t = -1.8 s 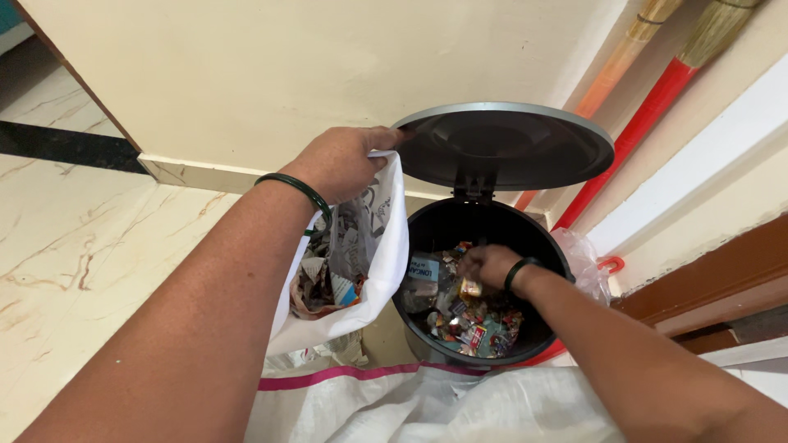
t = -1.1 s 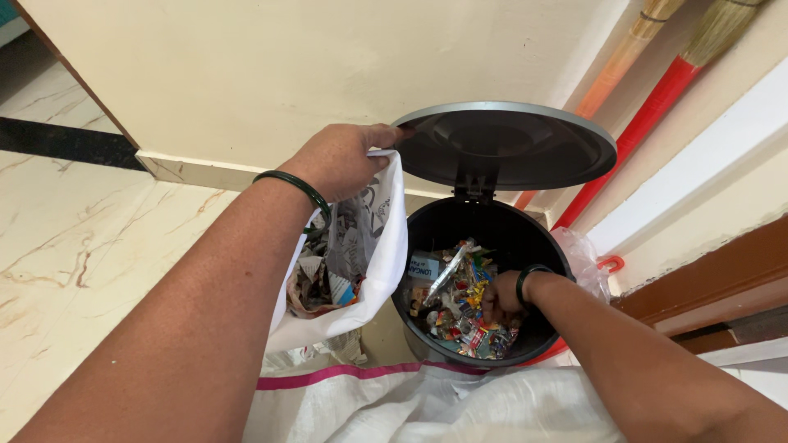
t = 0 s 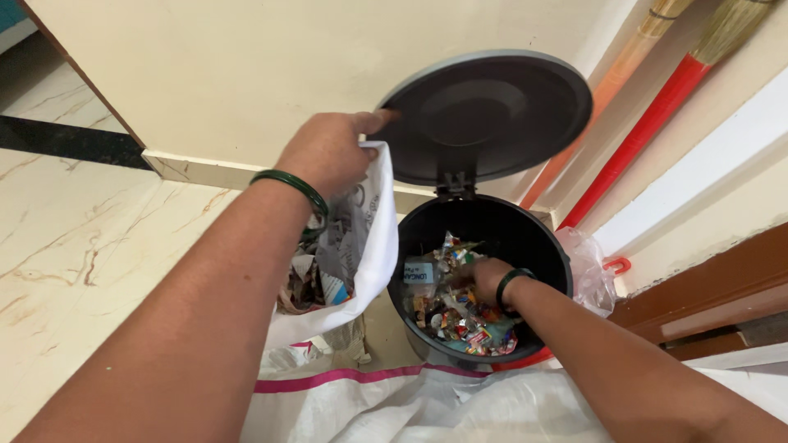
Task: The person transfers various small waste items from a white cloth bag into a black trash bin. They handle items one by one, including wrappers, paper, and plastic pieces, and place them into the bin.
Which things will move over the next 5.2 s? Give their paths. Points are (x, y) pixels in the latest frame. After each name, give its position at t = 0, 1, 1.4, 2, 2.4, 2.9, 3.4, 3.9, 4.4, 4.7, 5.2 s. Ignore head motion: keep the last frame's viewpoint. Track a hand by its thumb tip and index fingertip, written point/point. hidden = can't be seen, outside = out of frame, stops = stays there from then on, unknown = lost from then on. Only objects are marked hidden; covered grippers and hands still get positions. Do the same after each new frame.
white cloth bag: (330, 261) (331, 261) (350, 267) (374, 255) (393, 244) (384, 240) (383, 235) (359, 261) (358, 274) stops
black trash bin lid: (480, 117) (466, 118) (477, 123) (480, 113) (481, 110) (490, 109) (495, 110) (495, 128) (502, 134) stops
narrow clear plastic strip: (451, 278) (463, 230) (532, 211) (560, 138) (577, 147) (494, 188) (422, 224) (360, 254) stops
left hand: (371, 155)/(390, 117) (370, 157)/(387, 116) (389, 169)/(390, 119) (410, 136)/(393, 107) (403, 100)/(414, 104) (397, 98)/(415, 101) (384, 111)/(402, 108) (383, 146)/(401, 124) (382, 164)/(407, 136) stops
right hand: (479, 291)/(455, 275) (492, 240)/(484, 221) (524, 215)/(519, 210) (543, 167)/(536, 159) (595, 87)/(610, 82) (459, 208)/(422, 178) (476, 192)/(438, 164) (498, 245)/(487, 247) (426, 291)/(417, 269) (418, 301)/(410, 284) (422, 296)/(417, 282)

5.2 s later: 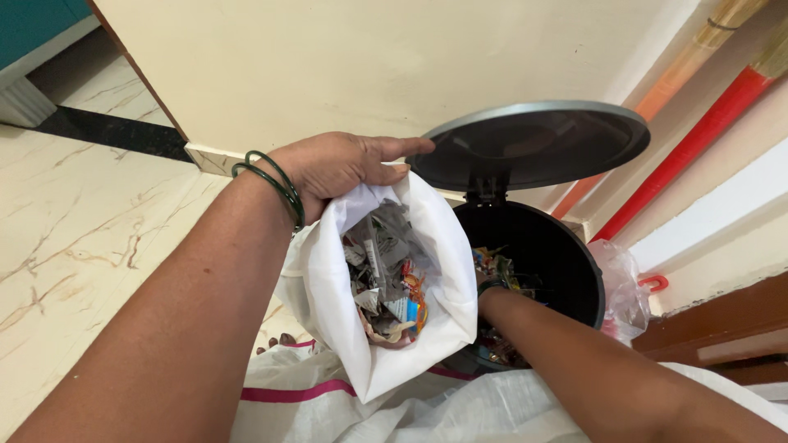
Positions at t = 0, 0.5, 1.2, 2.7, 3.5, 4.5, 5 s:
white cloth bag: (379, 281) (376, 281) (377, 280) (373, 275) (380, 276) (396, 259) (395, 245)
black trash bin lid: (527, 145) (517, 144) (514, 146) (507, 148) (496, 146) (510, 131) (535, 144)
clear plastic container with blue label: hidden (475, 242) (485, 273) (496, 320) stops
small translucent plastic scrap: hidden hidden hidden (464, 196) (461, 202) (526, 198) (440, 205)
left hand: (405, 174)/(433, 148) (410, 173)/(425, 143) (429, 168)/(419, 155) (425, 183)/(400, 161) (419, 197)/(396, 161) (412, 149)/(403, 156) (385, 108)/(403, 95)
right hand: (442, 303)/(438, 289) (486, 224)/(494, 222) (525, 242)/(508, 230) (517, 236)/(499, 231) (472, 239)/(463, 216) (512, 205)/(519, 184) (446, 212)/(440, 177)

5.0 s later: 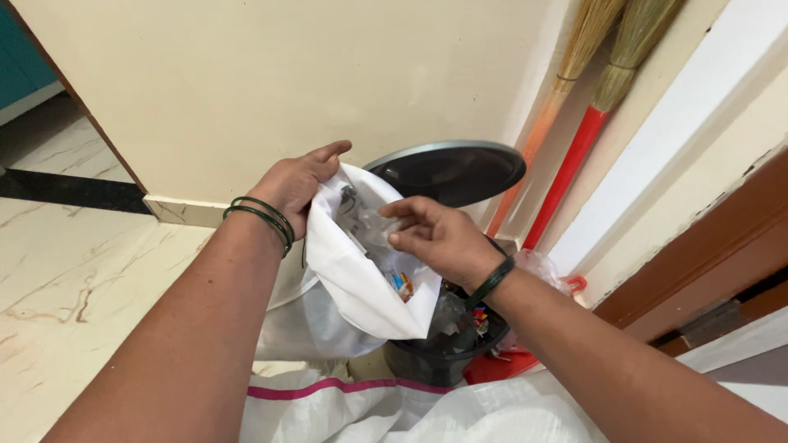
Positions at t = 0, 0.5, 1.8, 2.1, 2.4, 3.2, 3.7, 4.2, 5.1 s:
white cloth bag: (351, 271) (338, 267) (338, 265) (333, 270) (336, 270) (340, 270) (340, 270) (342, 263) (345, 264)
clear plastic container with blue label: (451, 322) (451, 322) (451, 322) (451, 322) (451, 322) (433, 316) stops
crumpled clear plastic wrapper: hidden hidden hidden hidden hidden hidden (444, 318) (463, 272) (393, 237)
left hand: (335, 156)/(351, 145) (334, 156)/(355, 144) (330, 173)/(352, 164) (326, 179)/(349, 172) (330, 180)/(353, 175) (337, 183)/(359, 179) (336, 183)/(359, 179) (335, 166)/(358, 163) (343, 163)/(366, 159)
right hand: (391, 237)/(385, 209) (364, 248)/(343, 190) (432, 210)/(417, 210) (473, 254)/(459, 254) (476, 306)/(457, 319) (459, 306)/(446, 304) (461, 323)/(444, 310) (457, 260)/(461, 259) (413, 230)/(400, 210)

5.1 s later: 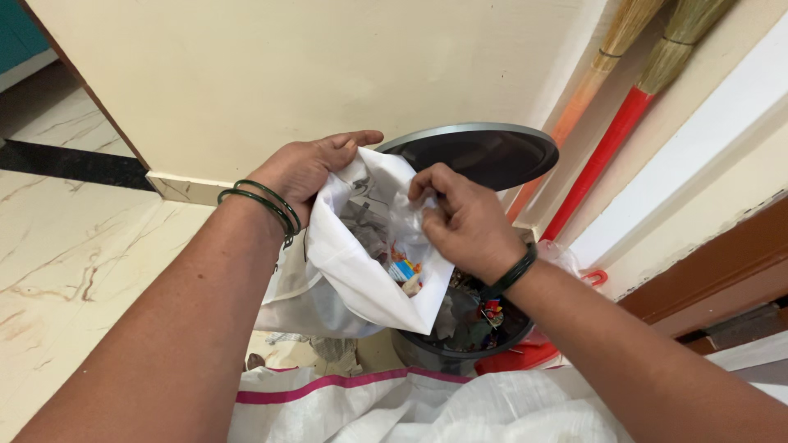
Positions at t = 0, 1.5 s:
white cloth bag: (357, 249) (375, 243)
left hand: (357, 140)/(382, 137) (390, 143)/(420, 135)
right hand: (431, 215)/(417, 193) (370, 262)/(358, 223)

